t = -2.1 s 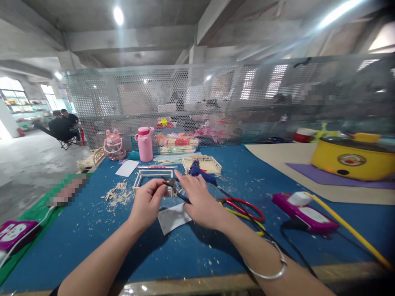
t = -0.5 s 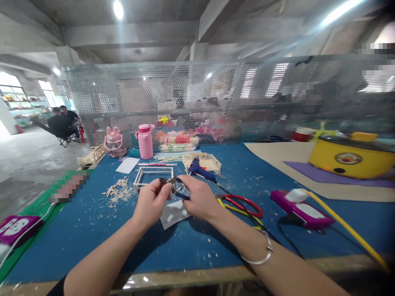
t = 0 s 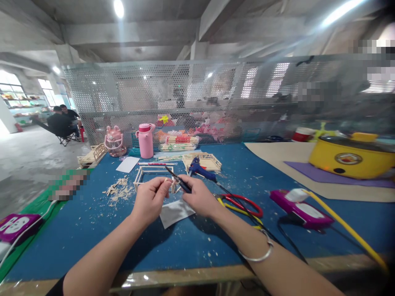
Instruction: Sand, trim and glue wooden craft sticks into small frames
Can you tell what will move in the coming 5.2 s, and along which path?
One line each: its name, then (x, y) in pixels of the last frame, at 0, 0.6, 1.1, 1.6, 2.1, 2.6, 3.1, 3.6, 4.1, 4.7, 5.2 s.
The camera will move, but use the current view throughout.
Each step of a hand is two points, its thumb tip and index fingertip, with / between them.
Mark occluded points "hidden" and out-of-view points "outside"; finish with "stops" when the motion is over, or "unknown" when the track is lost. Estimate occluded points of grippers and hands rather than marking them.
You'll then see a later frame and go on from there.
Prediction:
blue-handled cutting pliers: (180, 183) (212, 192) (228, 190) (228, 190) (228, 190) (228, 190) (228, 190) (228, 190) (228, 190) (228, 190) (219, 191)
thin wooden stick: (170, 181) (171, 180) (167, 184) (151, 191) (158, 173) (158, 174) (159, 173) (157, 175) (153, 187) (168, 180) (167, 182)
left hand: (168, 182)/(173, 184) (167, 184)/(174, 182) (165, 187)/(169, 168) (135, 188)/(136, 174) (144, 174)/(142, 174) (145, 175)/(142, 176) (144, 176)/(141, 176) (145, 179)/(140, 178) (139, 182)/(134, 175) (168, 182)/(172, 186) (168, 184)/(169, 190)
right hand: (185, 194)/(172, 186) (216, 197)/(209, 178) (171, 186)/(166, 189) (169, 187)/(165, 190) (177, 174)/(171, 173) (176, 173)/(173, 174) (177, 173)/(176, 170) (175, 175)/(175, 175) (173, 181)/(170, 183) (170, 180)/(169, 182) (193, 179)/(196, 180)

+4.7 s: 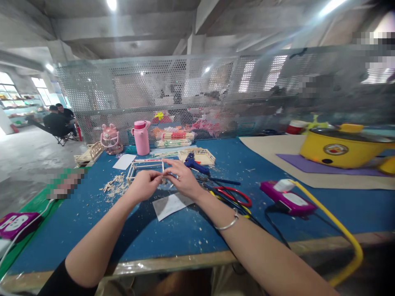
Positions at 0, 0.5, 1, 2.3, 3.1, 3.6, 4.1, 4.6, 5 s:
blue-handled cutting pliers: (217, 183) (211, 183) (206, 184) (181, 153) (168, 176) (167, 176) (166, 177) (165, 176) (168, 171)
thin wooden stick: (162, 175) (161, 177) (165, 180) (167, 179) (157, 171) (157, 171) (156, 172) (155, 170) (154, 168)
left hand: (162, 177)/(166, 181) (162, 179)/(164, 184) (165, 180)/(167, 189) (165, 177)/(169, 181) (158, 168)/(158, 176) (157, 172)/(158, 180) (156, 172)/(158, 181) (156, 171)/(160, 178) (155, 169)/(158, 171)
right hand: (164, 174)/(163, 177) (186, 173)/(189, 173) (213, 185)/(213, 190) (185, 180)/(173, 149) (180, 189)/(164, 165) (180, 190)/(163, 166) (177, 189)/(163, 168) (176, 186)/(167, 163) (176, 186)/(159, 170)

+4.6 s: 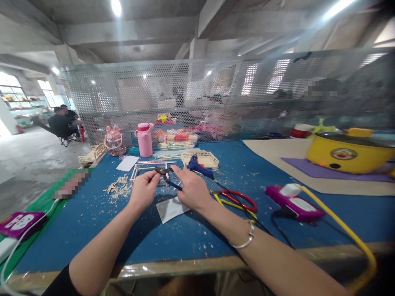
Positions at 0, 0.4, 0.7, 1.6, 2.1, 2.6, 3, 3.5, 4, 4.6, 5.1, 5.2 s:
blue-handled cutting pliers: (170, 178) (174, 174) (200, 188) (221, 184) stops
thin wooden stick: (159, 173) (159, 170) (155, 170) (161, 181) (152, 179) (158, 169) stops
rectangular wooden stick frame: (150, 170) (150, 170) (150, 170) (150, 170) (151, 173) (158, 173) stops
left hand: (161, 174)/(164, 180) (159, 172)/(162, 173) (157, 170)/(159, 177) (154, 172)/(154, 162) (138, 183)/(136, 174) (142, 167)/(143, 176) (140, 168)/(138, 170) (141, 168)/(142, 170) (142, 168)/(143, 169) stops
right hand: (180, 189)/(171, 166) (180, 189)/(163, 172) (207, 196)/(199, 183) (167, 181)/(165, 184) (169, 176)/(166, 180) (177, 169)/(172, 168) (175, 171)/(169, 170) (174, 171)/(168, 168) (174, 168)/(169, 167) (172, 169)/(167, 171) (175, 172)/(173, 168) (174, 170)/(173, 168)

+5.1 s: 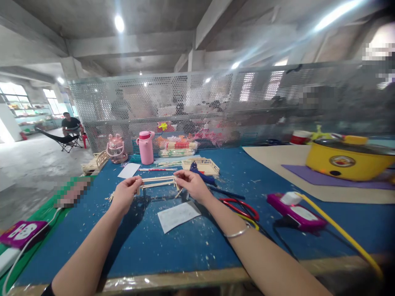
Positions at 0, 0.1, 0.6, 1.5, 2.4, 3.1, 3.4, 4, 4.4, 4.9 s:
left hand: (145, 178)/(143, 180) (145, 178)/(143, 180) (143, 177)/(143, 173) (160, 184)/(162, 181) (155, 182)/(156, 178) (146, 182)/(144, 185) (145, 181)/(143, 184) (146, 181)/(143, 185) (142, 176)/(142, 178) (142, 176)/(141, 180)

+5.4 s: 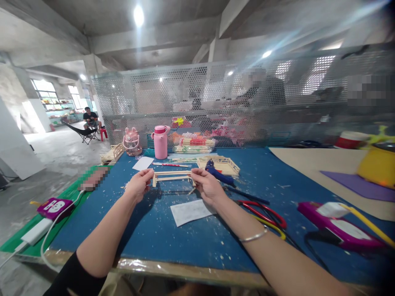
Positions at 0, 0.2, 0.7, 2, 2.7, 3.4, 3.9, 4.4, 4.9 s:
thin wooden stick: (172, 173) (172, 173) (172, 173) (173, 172) (165, 196) (176, 168) (170, 174) stops
right hand: (189, 174)/(192, 172) (189, 173)/(192, 172) (190, 174)/(192, 172) (189, 174)/(191, 172) (196, 173)/(194, 170) (186, 178)/(181, 176) (184, 176)/(180, 176) (183, 176)/(178, 175) (182, 176)/(177, 175)

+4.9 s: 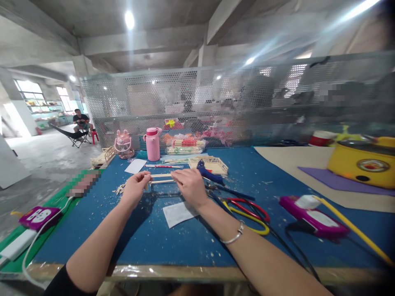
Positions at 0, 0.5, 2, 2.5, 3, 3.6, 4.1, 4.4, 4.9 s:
thin wooden stick: (162, 175) (167, 174) (168, 176) (179, 175) (178, 176) (168, 179) (176, 177) (170, 176) (163, 179)
rectangular wooden stick frame: (164, 181) (168, 179) (168, 178) (175, 178) (170, 180) (164, 182) stops
left hand: (154, 174)/(152, 174) (154, 174)/(151, 175) (151, 175)/(152, 180) (179, 177)/(174, 183) (176, 179)/(172, 184) (174, 178)/(170, 182) (177, 179)/(173, 185) (174, 169)/(174, 172) (152, 184)/(150, 188)
right hand: (173, 176)/(169, 176) (180, 177)/(179, 161) (182, 176)/(180, 175) (183, 176)/(179, 176) (183, 182)/(180, 175) (183, 179)/(181, 172) (181, 177)/(178, 176) stops

